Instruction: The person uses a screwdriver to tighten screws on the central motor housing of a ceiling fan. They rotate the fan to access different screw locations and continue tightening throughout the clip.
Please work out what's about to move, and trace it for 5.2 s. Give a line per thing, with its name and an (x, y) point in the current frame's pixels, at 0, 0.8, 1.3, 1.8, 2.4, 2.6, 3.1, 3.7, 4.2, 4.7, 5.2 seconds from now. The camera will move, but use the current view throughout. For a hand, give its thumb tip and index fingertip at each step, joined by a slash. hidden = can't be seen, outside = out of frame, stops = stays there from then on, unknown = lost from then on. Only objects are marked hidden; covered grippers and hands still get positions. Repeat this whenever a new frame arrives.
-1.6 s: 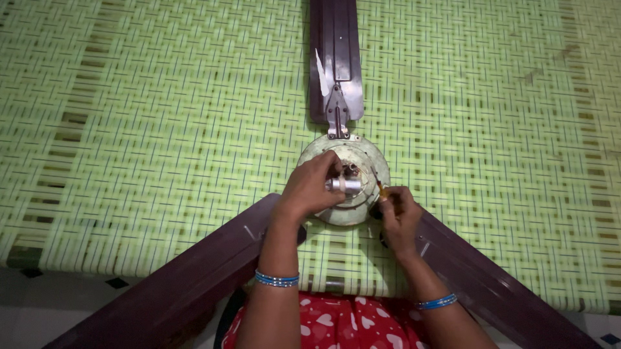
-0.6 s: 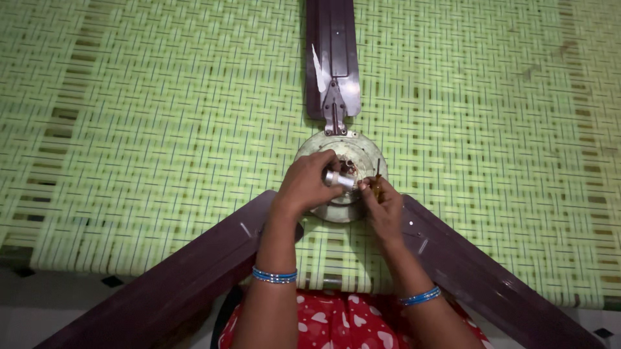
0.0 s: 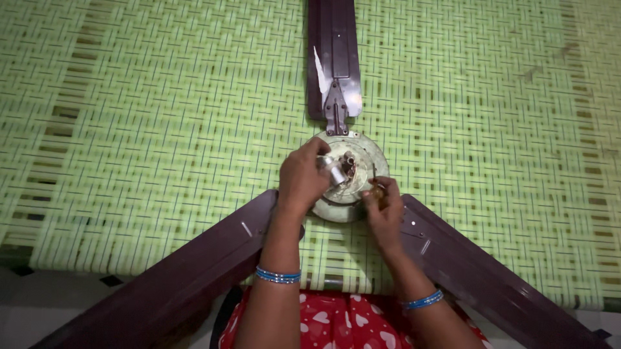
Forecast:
yellow-handled screwdriver: (376, 188) (374, 180) (384, 179) (388, 179) (379, 191) (380, 190) (378, 192) (369, 192) (368, 192) (368, 192) (361, 189)
silver capacitor and fan shaft assembly: (335, 172) (337, 179) (359, 173) (360, 173) (354, 157) (356, 159) (357, 161) (361, 165) stops
left hand: (325, 168)/(325, 151) (322, 173)/(333, 164) (349, 192)/(335, 184) (343, 186)/(354, 150) (351, 181)/(342, 142) (349, 184)/(346, 143) (354, 187)/(345, 145) (350, 184)/(353, 150) (352, 186)/(354, 151) (351, 186)/(354, 151) (348, 181)/(352, 153)
right hand: (367, 193)/(372, 184) (371, 192)/(373, 179) (382, 189)/(388, 179) (386, 190)/(394, 181) (379, 198)/(380, 187) (379, 197)/(380, 188) (379, 198)/(379, 188) (375, 200)/(370, 192) (375, 200)/(368, 192) (375, 200)/(367, 193) (367, 197)/(359, 190)

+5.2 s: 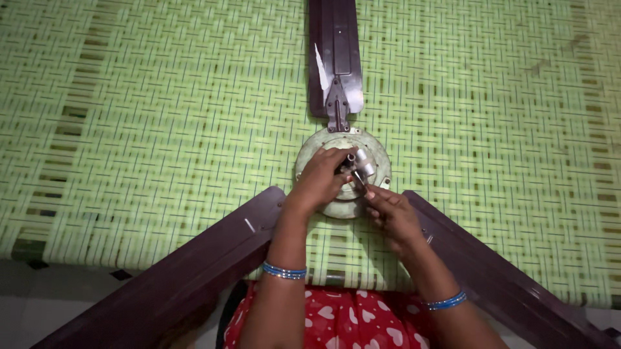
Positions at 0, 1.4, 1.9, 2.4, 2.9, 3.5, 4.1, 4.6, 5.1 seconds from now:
yellow-handled screwdriver: (364, 186) (367, 188) (371, 189) (369, 188) (365, 190) (369, 191) (407, 184) (382, 184) (383, 183)
silver capacitor and fan shaft assembly: (364, 163) (364, 165) (366, 165) (364, 166) (364, 169) (364, 168) (364, 169) (352, 178) (341, 180)
left hand: (350, 178)/(355, 150) (352, 173)/(353, 152) (353, 176)/(347, 140) (349, 178)/(351, 143) (348, 181)/(351, 145) (349, 179)/(351, 145) (347, 179)/(353, 143) (337, 170)/(334, 135) (342, 190)/(327, 172)
right hand: (370, 194)/(362, 187) (367, 191)/(372, 186) (376, 197)/(375, 187) (368, 195)/(372, 184) (366, 198)/(365, 191) (367, 198)/(370, 189) (389, 181)/(398, 182) (371, 188)/(372, 176) (372, 188)/(372, 186)

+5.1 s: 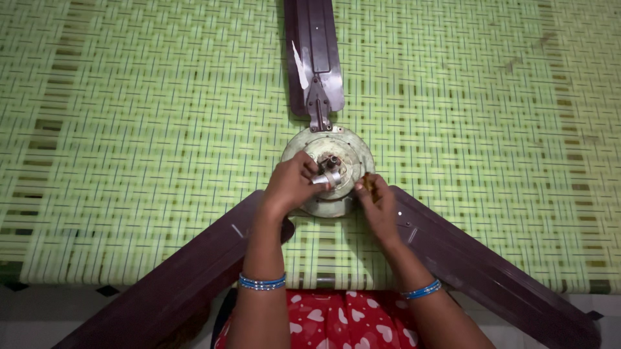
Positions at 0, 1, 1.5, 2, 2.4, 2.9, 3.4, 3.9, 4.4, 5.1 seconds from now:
yellow-handled screwdriver: (368, 181) (358, 184) (359, 177) (371, 178) (363, 178) (363, 179) (365, 175) (360, 180) (351, 181) (355, 185)
silver capacitor and fan shaft assembly: (327, 179) (338, 175) (344, 170) (341, 169) (340, 174) (338, 173) (340, 175) (336, 173) (335, 173) (341, 171)
left hand: (328, 190)/(312, 173) (338, 195)/(345, 146) (344, 186)/(337, 151) (342, 186)/(332, 143) (340, 188)/(338, 151) (336, 186)/(327, 150) (337, 188)/(329, 154) (339, 184)/(328, 150) (339, 186)/(329, 151) (335, 191)/(324, 154)
right hand: (358, 186)/(358, 185) (347, 192)/(351, 174) (354, 188)/(351, 176) (367, 186)/(362, 175) (358, 184)/(360, 173) (365, 188)/(371, 178) (366, 182)/(371, 174) (359, 186)/(359, 173) (350, 187)/(352, 176) (355, 190)/(360, 180)

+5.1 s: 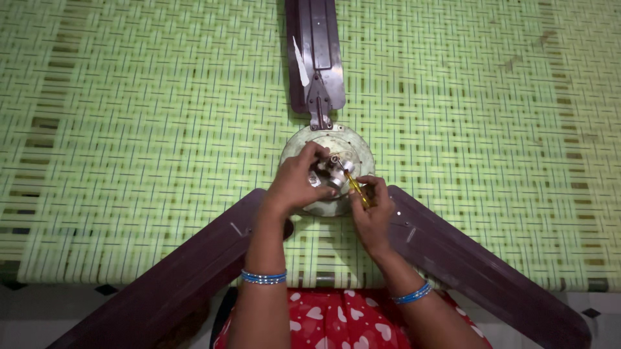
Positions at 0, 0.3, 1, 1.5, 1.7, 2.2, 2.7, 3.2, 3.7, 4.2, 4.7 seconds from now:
silver capacitor and fan shaft assembly: (341, 172) (345, 170) (335, 148) (331, 148) stops
left hand: (334, 191)/(324, 154) (320, 184)/(324, 165) (325, 174)/(329, 145) (328, 173)/(327, 157) (329, 173)/(326, 165) (327, 173)/(325, 168) (326, 170)/(323, 164) (320, 169)/(328, 163) (329, 173)/(325, 165) stops
right hand: (354, 190)/(359, 181) (366, 187)/(368, 178) (367, 190)/(368, 180) (366, 190)/(369, 183) (360, 193)/(363, 185) (351, 198)/(356, 192) (357, 200)/(362, 197) (358, 199)/(363, 195) stops

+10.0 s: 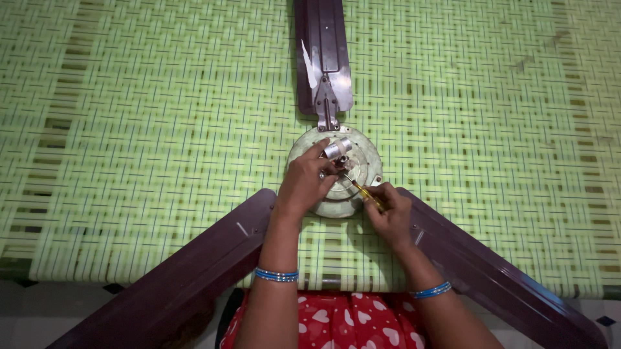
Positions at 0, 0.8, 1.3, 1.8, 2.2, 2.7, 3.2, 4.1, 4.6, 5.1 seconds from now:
yellow-handled screwdriver: (362, 191) (365, 194) (366, 193) (365, 193) (365, 193) (373, 188) (373, 189) (371, 188) (370, 188) (375, 186)
right hand: (368, 197)/(370, 191) (371, 201)/(373, 195) (371, 200)/(373, 195) (372, 201)/(374, 195) (371, 201)/(374, 196) (383, 198)/(381, 193) (380, 197)/(380, 193) (379, 196)/(377, 192) (378, 197)/(377, 193) (384, 195)/(381, 190)

